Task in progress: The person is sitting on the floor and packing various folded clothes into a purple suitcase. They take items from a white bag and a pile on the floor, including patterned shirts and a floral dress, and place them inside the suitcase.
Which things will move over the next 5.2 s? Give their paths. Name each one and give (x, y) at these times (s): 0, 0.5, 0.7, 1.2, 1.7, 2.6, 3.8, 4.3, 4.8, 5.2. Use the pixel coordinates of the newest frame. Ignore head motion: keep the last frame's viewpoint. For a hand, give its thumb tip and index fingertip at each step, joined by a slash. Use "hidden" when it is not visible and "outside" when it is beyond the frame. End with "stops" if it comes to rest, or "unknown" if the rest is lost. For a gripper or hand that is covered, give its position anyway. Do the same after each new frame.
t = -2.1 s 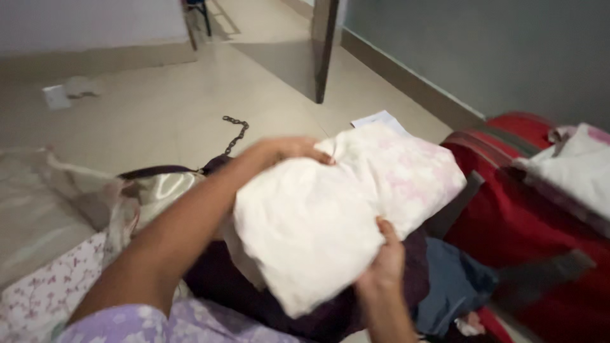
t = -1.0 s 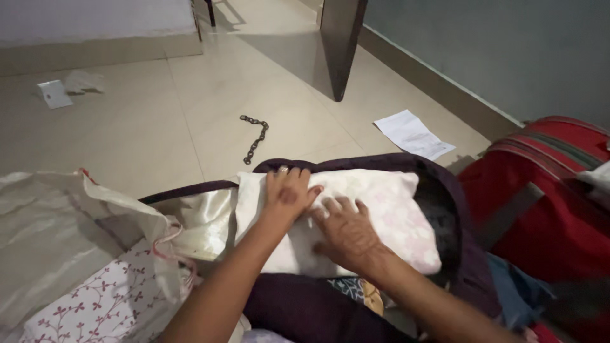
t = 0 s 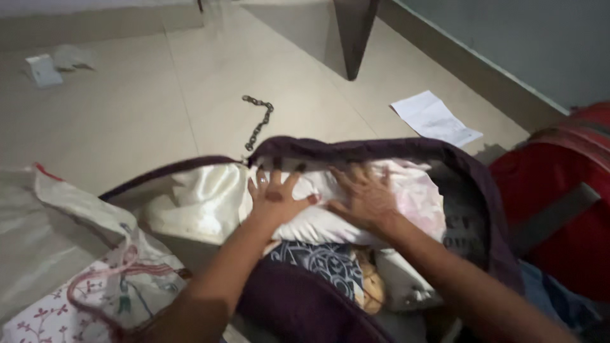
folded white cloth with faded pink print: (343, 205) (333, 216) (332, 215) (336, 217) (280, 207) stops
folded white cloth with maroon leaf print: (67, 305) (67, 305) (67, 305) (67, 305) (67, 305) (70, 302) outside outside (407, 217) (368, 233)
white cloth with bright pink leaf print: hidden hidden hidden hidden hidden hidden (57, 313) (130, 251) outside (392, 174)
left hand: (318, 202)/(299, 172) (320, 192)/(282, 176) (314, 190)/(295, 178) (323, 268)/(318, 202) outside/(201, 321) outside outside (29, 327)/(36, 302) (289, 190)/(286, 166) (311, 210)/(300, 213)
right hand: (330, 202)/(341, 170) (349, 198)/(373, 170) (348, 203)/(372, 168) (344, 262)/(364, 208) outside/(167, 338) (133, 291)/(148, 267) outside outside (506, 305)/(534, 257) (419, 241)/(421, 255)

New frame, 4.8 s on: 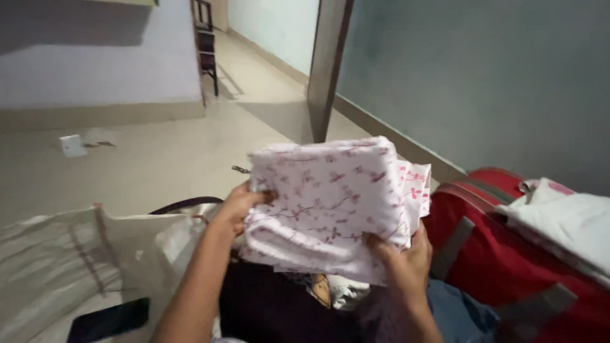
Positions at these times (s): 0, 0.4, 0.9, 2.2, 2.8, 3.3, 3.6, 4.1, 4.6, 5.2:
folded white cloth with maroon leaf print: (326, 205) (323, 244) (323, 246) (334, 262) (343, 255) outside outside outside stops
white cloth with bright pink leaf print: (415, 191) (339, 203) (386, 241) hidden hidden (358, 251) (358, 251) (358, 251) (334, 229) (298, 227)
left hand: (268, 201)/(267, 189) (284, 227)/(277, 232) (300, 224)/(300, 212) (320, 234)/(284, 224) (327, 236)/(290, 215) (449, 338)/(438, 315) outside (369, 291)/(375, 287) (310, 227)/(310, 235) (290, 231)/(284, 227)
right hand: (369, 241)/(385, 221) (361, 251)/(365, 266) (359, 253)/(374, 242) (359, 239)/(377, 234) (365, 237)/(368, 225) outside outside (413, 285)/(421, 286) (320, 275)/(329, 250) (297, 275)/(297, 254)

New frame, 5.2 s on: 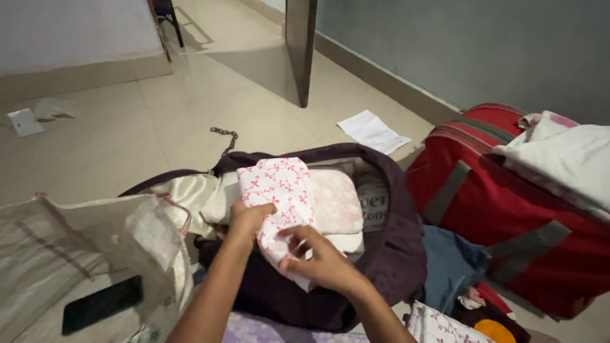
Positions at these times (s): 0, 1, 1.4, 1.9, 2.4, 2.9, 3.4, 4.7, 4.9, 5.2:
folded white cloth with maroon leaf print: (443, 327) (443, 327) (443, 327) (443, 327) (443, 327) (443, 327) outside (343, 214) (355, 217) (355, 215)
white cloth with bright pink leaf print: (279, 205) (347, 202) (351, 203) (352, 219) (350, 229) (358, 209) stops
left hand: (274, 205)/(268, 201) (401, 210)/(385, 195) (389, 243)/(392, 211) (361, 209)/(352, 188) (358, 197)/(342, 188) (366, 249)/(362, 224) outside/(393, 318) (326, 190)/(305, 169) (339, 191)/(320, 170) (374, 199)/(370, 183)
right hand: (284, 256)/(283, 232) (396, 235)/(401, 237) (397, 240)/(402, 237) (363, 194)/(362, 187) (368, 192)/(375, 205) (391, 242)/(389, 222) outside (366, 209)/(364, 195) (379, 205)/(387, 185) (386, 183)/(390, 185)

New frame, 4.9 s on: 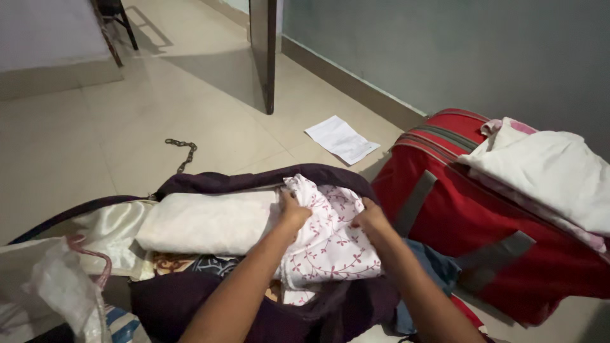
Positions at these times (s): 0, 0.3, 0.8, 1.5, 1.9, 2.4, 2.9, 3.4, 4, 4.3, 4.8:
folded white cloth with maroon leaf print: (329, 238) (328, 238) (321, 238) (318, 237) (327, 247) (325, 251) (320, 215) stops
left hand: (311, 211)/(291, 189) (348, 220)/(343, 201) (369, 242)/(357, 227) (369, 270)/(375, 247) (336, 214)/(328, 192) (328, 206)/(319, 199) (297, 273)/(297, 258) outside outside outside outside
right hand: (354, 224)/(362, 201) (361, 199)/(365, 200) (361, 287)/(354, 228) (385, 287)/(366, 264) (351, 219)/(342, 206) (335, 207)/(337, 205) (308, 257)/(318, 231) outside outside outside outside

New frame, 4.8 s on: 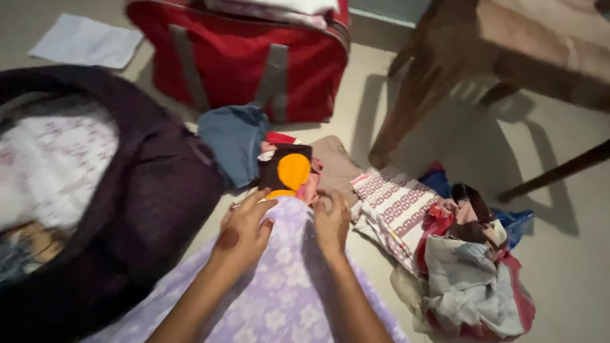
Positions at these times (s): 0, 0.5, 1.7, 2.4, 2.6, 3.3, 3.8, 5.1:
pink, brown and red patterned garment: (462, 217) (462, 217) (559, 310) (480, 296) (480, 296) (480, 296) (480, 296) hidden
grey and coral red garment: (477, 286) (477, 286) (477, 286) outside outside (497, 317) (506, 336) hidden
left hand: (268, 222)/(272, 202) (411, 208)/(421, 195) (444, 245)/(459, 240) (428, 250)/(440, 250) (428, 250)/(450, 246) (426, 240)/(433, 238) (430, 226)/(433, 222) outside
right hand: (321, 201)/(323, 191) (441, 234)/(447, 223) (498, 301)/(536, 336) (510, 332)/outside outside (422, 299)/(448, 286) (435, 238)/(452, 218) (28, 300)/(7, 291)

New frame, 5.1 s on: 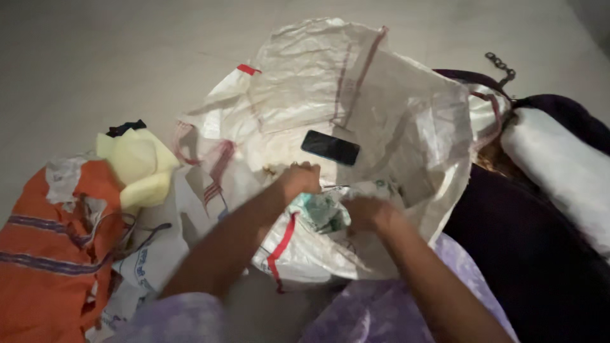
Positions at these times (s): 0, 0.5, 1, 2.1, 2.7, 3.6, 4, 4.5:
white cloth with teal and purple flowers: (334, 205) (345, 216) (329, 163) (298, 195) (318, 203) (407, 104) outside outside
left hand: (319, 189)/(317, 171) (319, 221)/(309, 192) (303, 163)/(312, 150) (270, 183)/(257, 178) (311, 219)/(319, 198) outside unknown
right hand: (348, 234)/(342, 212) (365, 238)/(367, 216) (383, 221)/(395, 192) (325, 234)/(325, 199) (341, 219)/(347, 171) (506, 157)/(484, 116) (526, 188)/outside outside

